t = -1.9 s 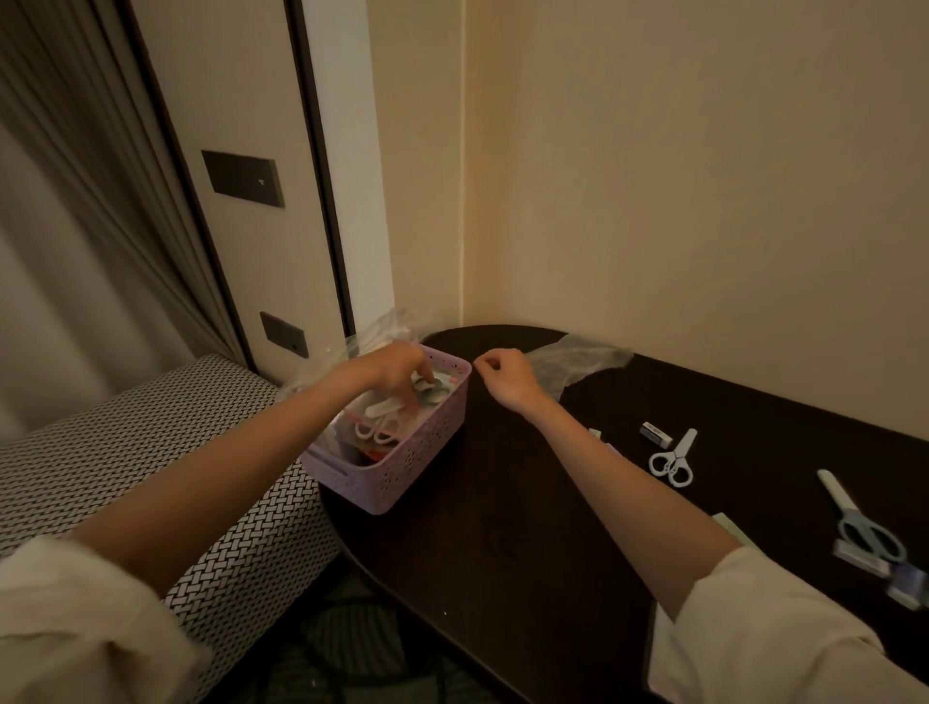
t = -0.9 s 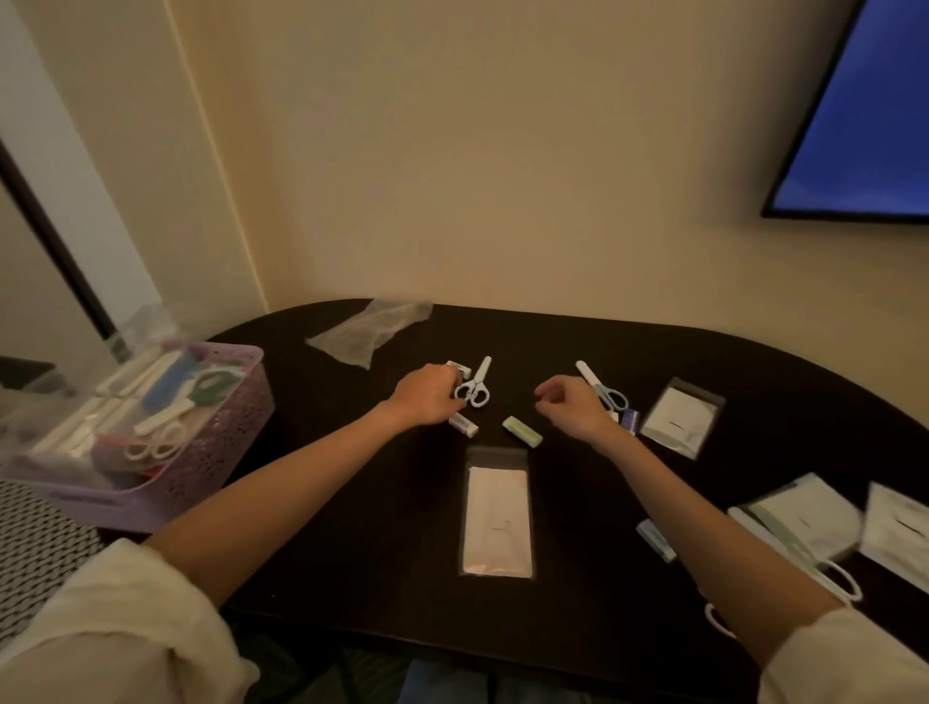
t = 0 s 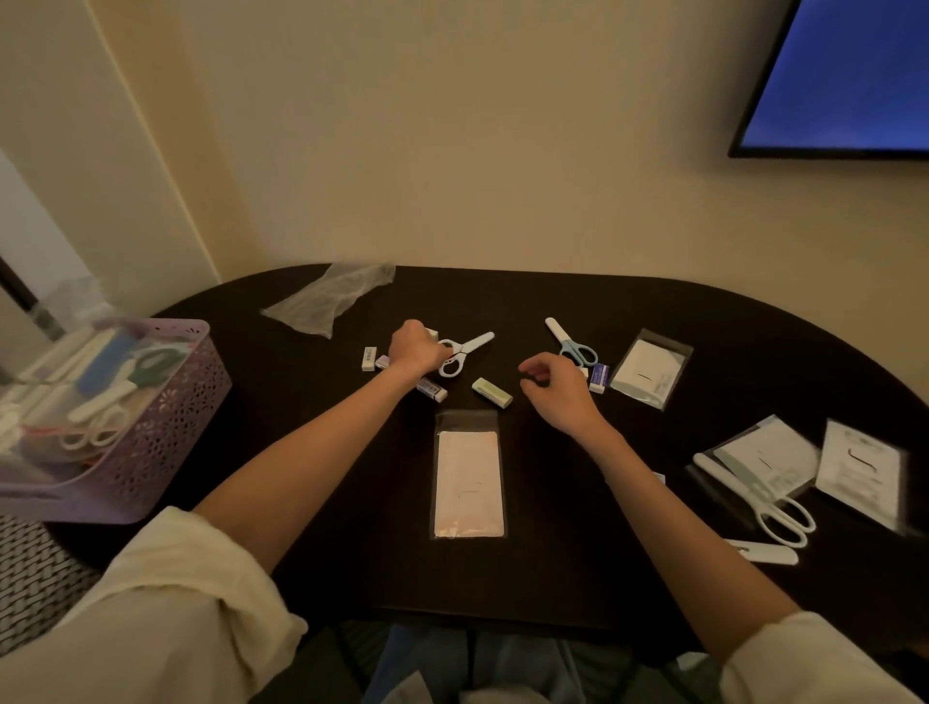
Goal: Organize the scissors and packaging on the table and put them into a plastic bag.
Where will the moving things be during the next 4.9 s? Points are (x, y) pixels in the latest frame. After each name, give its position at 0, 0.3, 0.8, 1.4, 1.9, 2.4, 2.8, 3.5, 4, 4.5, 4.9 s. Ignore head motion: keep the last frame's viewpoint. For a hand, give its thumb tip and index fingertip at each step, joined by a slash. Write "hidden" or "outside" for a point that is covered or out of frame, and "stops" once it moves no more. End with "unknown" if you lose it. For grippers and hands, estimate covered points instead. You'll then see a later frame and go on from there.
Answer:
small pale blue scissors: (462, 353) (508, 373) (565, 410) (566, 424) (554, 430) (536, 416) (544, 410) (532, 408) (490, 395) (463, 392) (441, 384)
clear sleeve with pinkish card: (469, 476) (469, 476) (469, 476) (456, 473) (470, 444) (475, 434) (460, 410) (449, 400) (454, 399) (454, 396) (442, 375)
left hand: (451, 352)/(438, 351) (491, 379)/(486, 377) (476, 417)/(423, 389) (501, 469)/(447, 402) (483, 483)/(466, 394) (492, 465)/(476, 389) (478, 446)/(464, 370) (464, 437)/(458, 362) (469, 442)/(463, 363) (478, 436)/(460, 361) (476, 409)/(433, 346)
right hand: (523, 377)/(520, 360) (527, 357)/(513, 367) (570, 385)/(554, 393) (553, 425)/(550, 414) (532, 402)/(525, 418) (511, 417)/(508, 419) (550, 409)/(549, 396) (534, 396)/(534, 392) (509, 398)/(497, 382) (483, 397)/(479, 382) (486, 359)/(475, 364)

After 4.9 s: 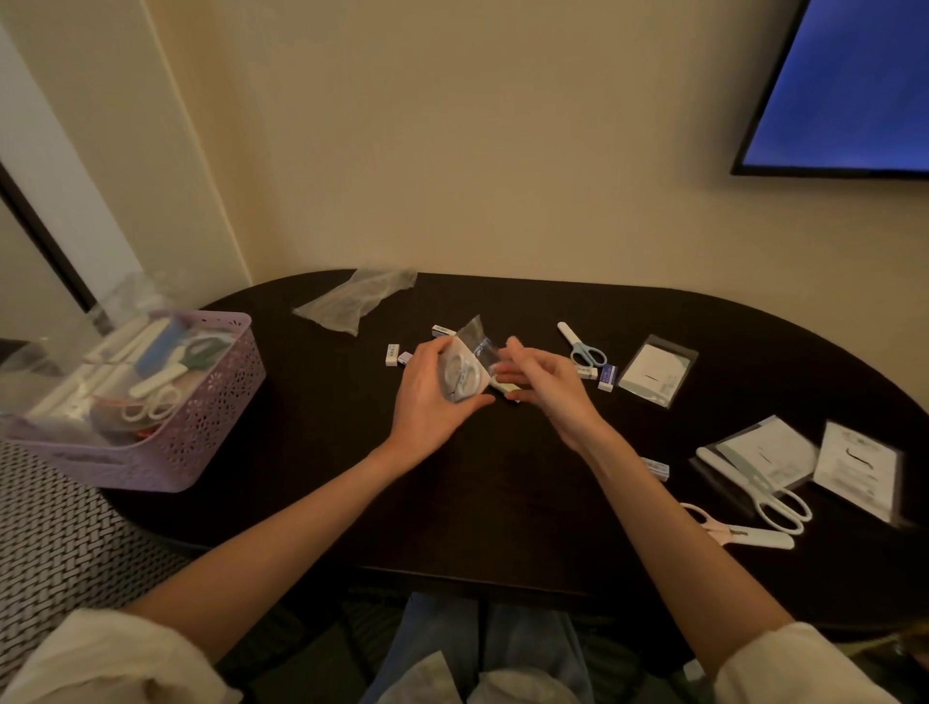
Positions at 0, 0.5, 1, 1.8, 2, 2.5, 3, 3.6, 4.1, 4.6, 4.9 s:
small pale blue scissors: (462, 373) (481, 367) hidden hidden hidden hidden hidden hidden hidden hidden hidden
clear sleeve with pinkish card: (463, 364) (480, 370) (478, 418) (481, 423) (482, 422) (479, 423) (465, 373) (267, 282) (211, 334) (209, 343) (207, 342)
left hand: (494, 396)/(456, 338) (470, 366)/(458, 329) (453, 448)/(462, 435) (464, 447)/(459, 448) (463, 446)/(458, 448) (456, 443)/(443, 420) (433, 400)/(437, 385) (221, 317)/(215, 295) (159, 372)/(170, 357) (197, 369)/(196, 363) (189, 363)/(176, 394)
right hand: (504, 349)/(493, 355) (507, 356)/(499, 343) (497, 453)/(494, 440) (496, 444)/(506, 453) (497, 439)/(506, 444) (493, 441)/(507, 444) (477, 405)/(478, 403) (286, 323)/(281, 323) (294, 333)/(291, 327) (288, 337)/(285, 328) (297, 338)/(294, 329)

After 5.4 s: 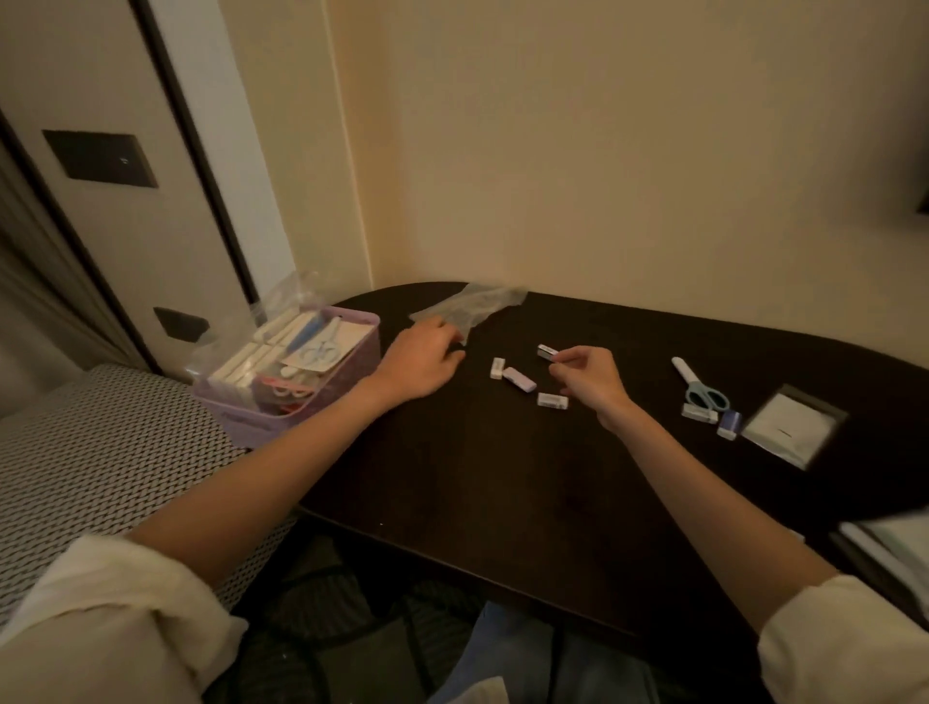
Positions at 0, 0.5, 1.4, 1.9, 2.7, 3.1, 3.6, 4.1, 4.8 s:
blue-handled scissors with white cap: (700, 388) (700, 388) (700, 388) (700, 388) (700, 388) (696, 384) (683, 363) (660, 308) (635, 321)
clear sleeve with white barcode card: (793, 427) (793, 427) (818, 404) (730, 359) (616, 364) (609, 371) (586, 372) (562, 388) (549, 406)
left hand: (464, 350)/(463, 333) (655, 395)/(661, 376) (698, 401)/(707, 392) (677, 330)/(693, 357) (606, 302)/(635, 323) (605, 300)/(640, 333) (594, 296)/(628, 342) (578, 309)/(607, 362) (583, 322)/(606, 387)
right hand: (553, 366)/(552, 354) (772, 442)/(790, 421) (801, 426)/(805, 415) (774, 389)/(767, 373) (696, 375)/(695, 375) (701, 389)/(712, 387) (682, 366)/(694, 374) (700, 306)/(673, 315) (662, 296)/(648, 308)

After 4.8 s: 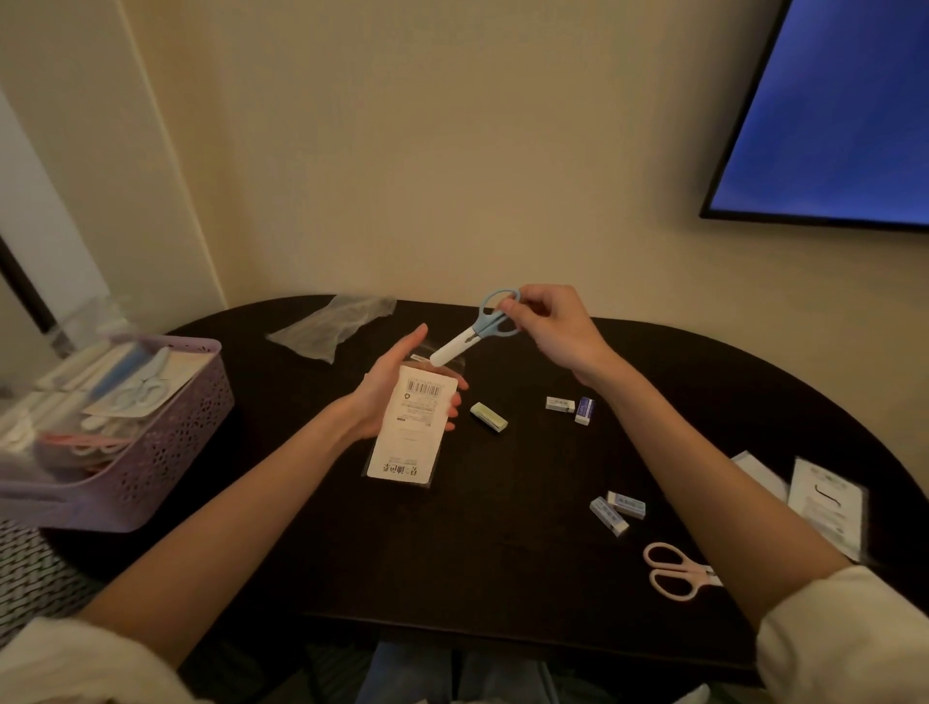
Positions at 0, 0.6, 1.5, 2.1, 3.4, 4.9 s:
blue-handled scissors with white cap: (482, 327) (462, 349) hidden hidden hidden hidden
clear sleeve with white barcode card: (412, 420) (424, 423) (443, 415) (438, 436) (447, 468) (453, 477)
left hand: (435, 331)/(466, 393) (447, 335)/(480, 397) (450, 330)/(485, 381) (432, 339)/(477, 383) (439, 424)/(445, 419) (448, 441)/(453, 428)
right hand: (503, 300)/(493, 313) (469, 326)/(468, 328) (448, 359)/(447, 362) (457, 382)/(462, 375) (477, 431)/(471, 423) (498, 453)/(477, 409)

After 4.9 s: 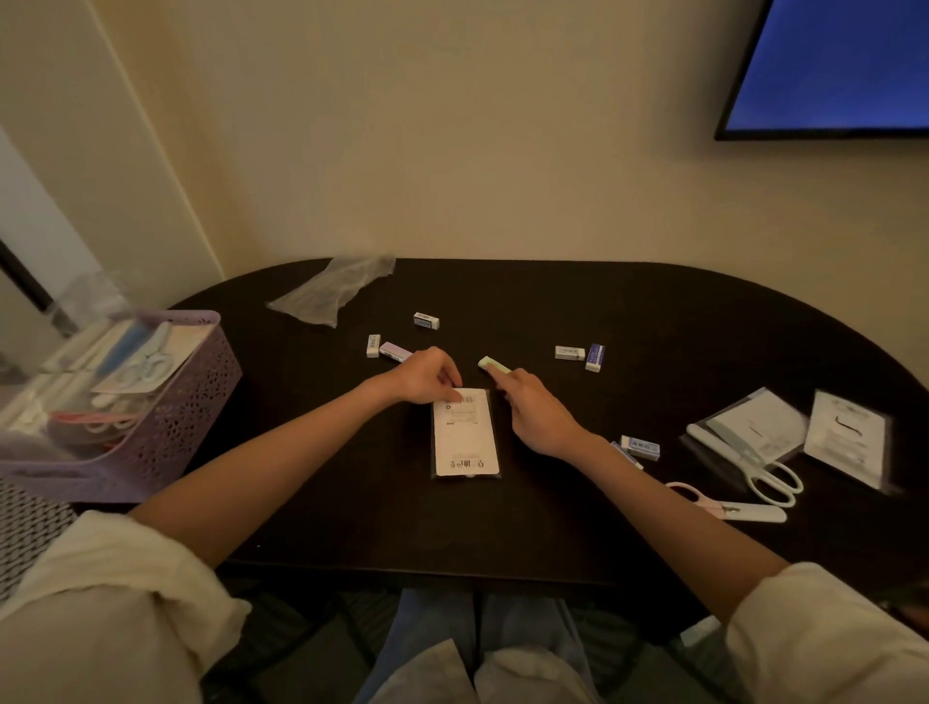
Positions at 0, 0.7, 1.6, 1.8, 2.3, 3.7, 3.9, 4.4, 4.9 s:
blue-handled scissors with white cap: hidden (406, 349) (203, 315) (171, 328) (156, 337) (146, 354) stops
clear sleeve with white barcode card: (464, 431) (401, 340) (217, 307) (182, 321) (168, 334) (157, 352) stops
clear sleeve with blue-edged card: (755, 431) (755, 431) (755, 431) (755, 431) (755, 431) (755, 431) (755, 431) (755, 431) (708, 406)
left hand: (457, 396)/(462, 383) (371, 323)/(366, 312) (203, 347)/(178, 332) (178, 350)/(151, 357) (169, 352)/(139, 362) (507, 349)/(507, 331) (567, 370)/(569, 353) (629, 391)/(635, 374) (619, 392)/(625, 379)
right hand: (509, 405)/(485, 363) (426, 355)/(416, 345) (288, 328)/(269, 286) (293, 343)/(279, 309) (297, 368)/(278, 339) (602, 378)/(608, 347) (681, 398)/(692, 368) (717, 459)/(728, 446) (693, 419)/(687, 418)

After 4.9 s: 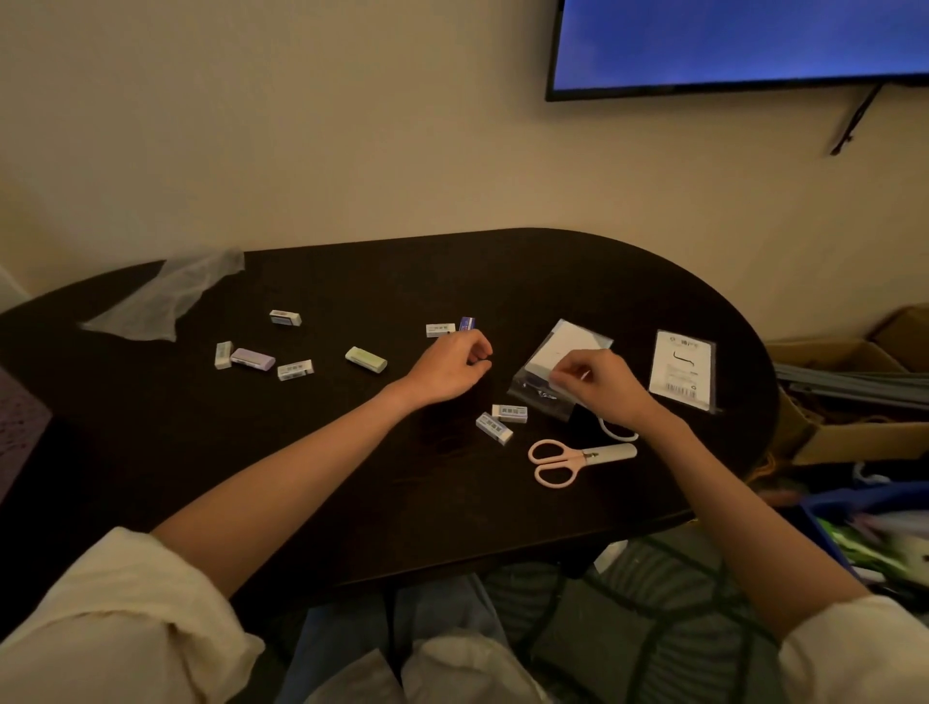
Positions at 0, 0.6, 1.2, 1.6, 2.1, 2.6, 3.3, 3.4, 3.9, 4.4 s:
large white scissors: (598, 408) (592, 402) (536, 352) (406, 345) (299, 343) (264, 365) (216, 393) (210, 390) (168, 395) (176, 391)
clear sleeve with blue-edged card: (563, 363) (565, 361) (468, 317) (356, 315) (245, 345) (191, 363) (174, 370) (173, 370) (181, 388) (178, 380)
left hand: (487, 361)/(493, 348) (559, 368)/(528, 340) (456, 328)/(454, 317) (356, 348)/(361, 332) (281, 302)/(296, 329) (211, 327)/(240, 325) (176, 321)/(227, 334) (179, 322)/(231, 334) (191, 340)/(243, 346) (207, 339)/(246, 339)
right hand: (553, 376)/(549, 377) (582, 406)/(594, 401) (540, 346)/(541, 329) (398, 345)/(405, 353) (329, 374)/(331, 365) (312, 366)/(307, 337) (285, 377)/(272, 374) (277, 375)/(265, 374) (234, 399)/(243, 373) (257, 387)/(267, 364)

